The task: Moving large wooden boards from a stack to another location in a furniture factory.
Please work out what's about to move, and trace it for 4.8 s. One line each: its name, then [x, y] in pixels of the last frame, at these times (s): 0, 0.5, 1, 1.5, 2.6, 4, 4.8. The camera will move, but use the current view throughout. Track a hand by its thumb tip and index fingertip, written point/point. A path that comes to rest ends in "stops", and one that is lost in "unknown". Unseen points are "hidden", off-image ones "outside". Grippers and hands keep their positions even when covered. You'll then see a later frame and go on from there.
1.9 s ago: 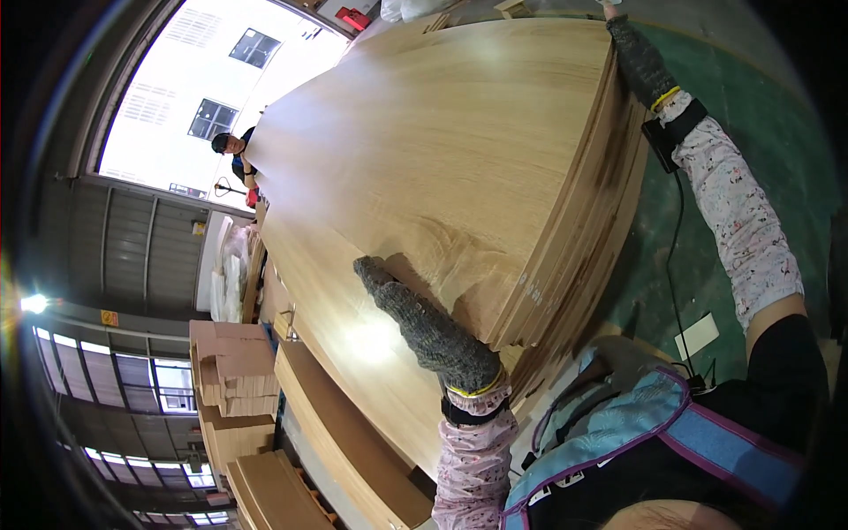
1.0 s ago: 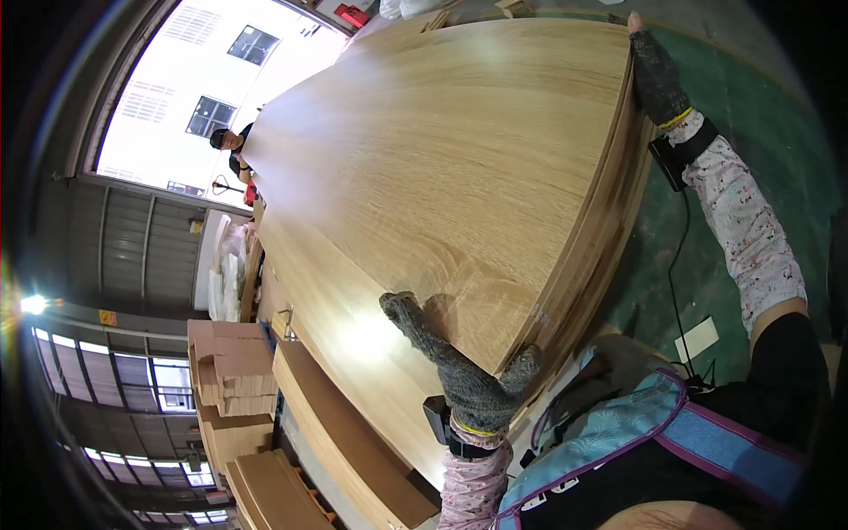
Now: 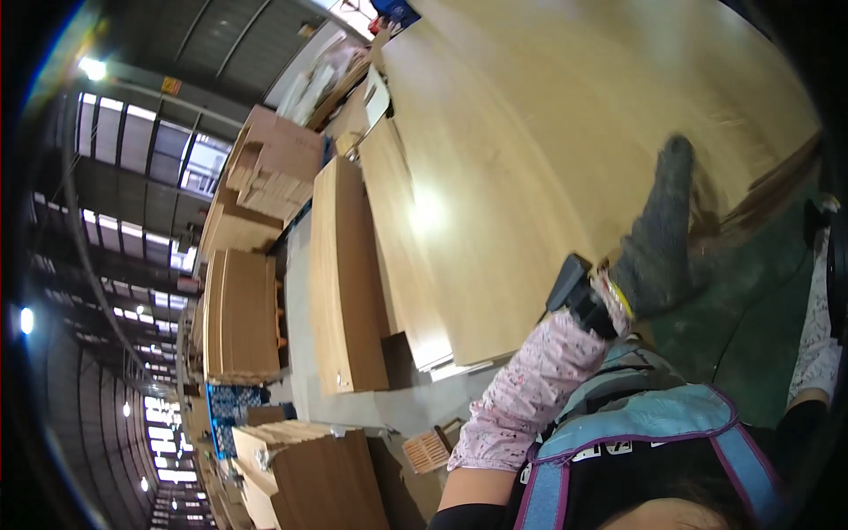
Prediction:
long light wood board: [610, 93] hidden hidden hidden hidden [513, 182] [513, 182]
long light wood board: [401, 245] [401, 245] [401, 245] [401, 245] [407, 289] [384, 251] [436, 228]
left hand: [719, 262]/[679, 154] [467, 407]/[464, 391] [439, 416]/[440, 413] [429, 374]/[427, 375] [435, 365]/[433, 368] [401, 350]/[406, 352] [450, 317]/[448, 313]

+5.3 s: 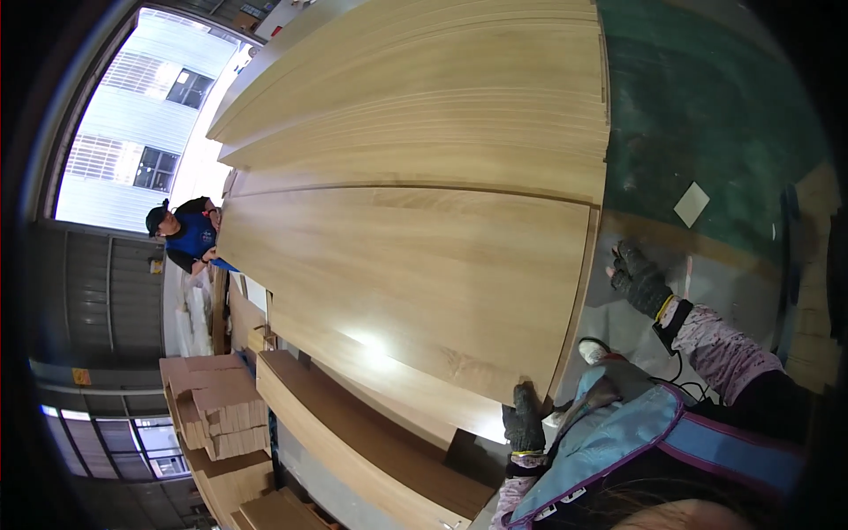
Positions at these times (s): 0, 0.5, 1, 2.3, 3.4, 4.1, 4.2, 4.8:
long light wood board: [411, 272] [412, 236] [419, 242] [374, 200] stops
long light wood board: hidden [385, 367] [385, 367] [385, 367] [438, 401] [437, 391] [437, 389] [409, 388]
left hand: [523, 388]/[525, 384] [553, 343]/[552, 361] [539, 352]/[529, 350] [552, 383]/[536, 373] [501, 426]/[501, 433] [490, 445]/[502, 445] [495, 441]/[506, 443] [506, 464]/[519, 463]
right hand: [611, 272]/[616, 250] [606, 258]/[614, 237] [588, 239]/[604, 222] [644, 289]/[639, 277] [528, 357]/[535, 341] [524, 379]/[532, 363] [526, 375]/[536, 360] [548, 399]/[559, 382]

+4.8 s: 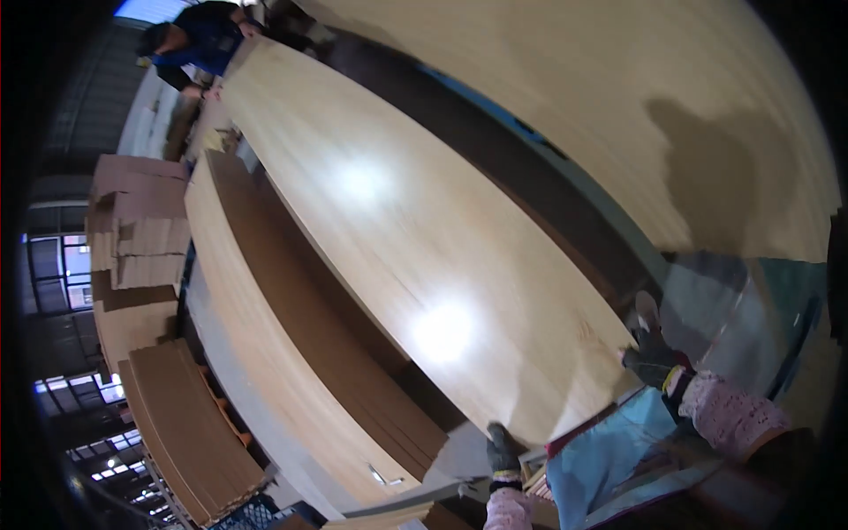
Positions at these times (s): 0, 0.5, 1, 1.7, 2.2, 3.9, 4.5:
long light wood board: [417, 238] [319, 188] outside [565, 6] outside outside outside
long light wood board: hidden hidden hidden hidden [459, 77] [459, 77] [440, 297]
left hand: [492, 427]/[501, 428] [456, 455]/[475, 448] [542, 429]/[530, 415] [684, 356]/[643, 342] [712, 323]/[684, 297] [541, 419]/[537, 410] [479, 366]/[477, 369]
right hand: [619, 354]/[632, 335] [669, 358]/[680, 322] [770, 219]/[768, 185] [810, 181]/[816, 164] [788, 150]/[785, 149] [644, 326]/[640, 310] [574, 296]/[582, 278]

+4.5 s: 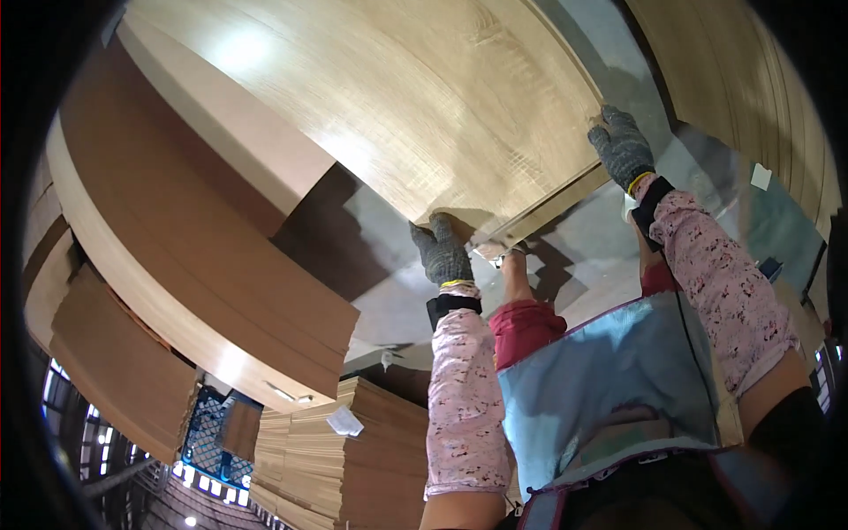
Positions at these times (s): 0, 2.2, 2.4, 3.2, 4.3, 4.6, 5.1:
left hand: [435, 216]/[427, 219] [383, 356]/[327, 327] [391, 383]/[325, 340] unknown
right hand: [594, 132]/[606, 111] [675, 135]/[662, 146] [801, 239]/[763, 243] unknown

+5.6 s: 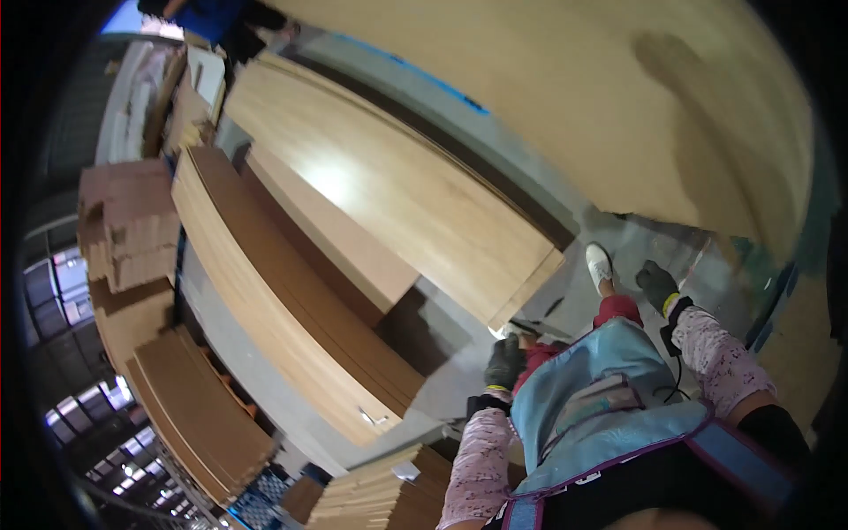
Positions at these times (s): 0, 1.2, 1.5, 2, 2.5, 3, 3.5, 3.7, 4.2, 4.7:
long light wood board: [384, 192] [450, 241] [454, 240] [451, 243] [451, 241] [446, 228] [425, 221] [410, 224] [348, 200] [380, 73]
left hand: [523, 342]/[518, 339] [479, 303]/[473, 315] [478, 307]/[478, 319] [492, 325]/[481, 332] [489, 310]/[489, 319] [475, 328]/[478, 334] [470, 347]/[466, 346] [455, 365]/[458, 364] [431, 392]/[438, 381] [472, 341]/[461, 333]
right hand: [642, 280]/[643, 267] [552, 252]/[560, 239] [549, 254]/[558, 241] [561, 258]/[569, 246] [564, 254]/[573, 243] [551, 262]/[562, 251] [545, 268]/[550, 262] [542, 279]/[549, 278] [580, 322]/[588, 298] [698, 200]/[706, 177]

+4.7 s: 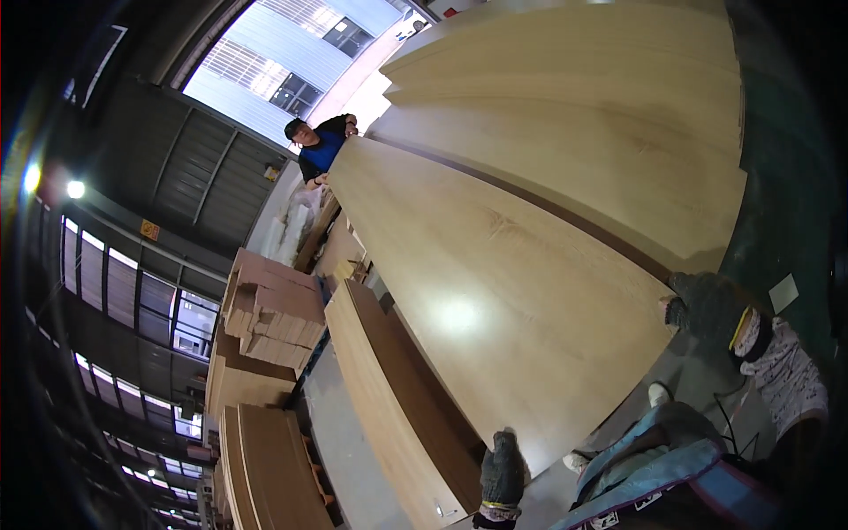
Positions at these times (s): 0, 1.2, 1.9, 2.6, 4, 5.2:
long light wood board: [470, 272] [557, 219] [574, 204] [563, 212] [654, 219] hidden
long light wood board: hidden [500, 304] [500, 304] [500, 304] [500, 304] [544, 398]
left hand: [522, 445]/[515, 440] [590, 337]/[568, 316] [631, 324]/[594, 288] [608, 324]/[586, 312] [618, 418]/[613, 404] [574, 458]/[558, 452]
right hand: [669, 312]/[681, 291] [734, 254]/[730, 263] [720, 281]/[720, 266] [744, 261]/[731, 251] [723, 391]/[725, 377] [640, 390]/[641, 384]

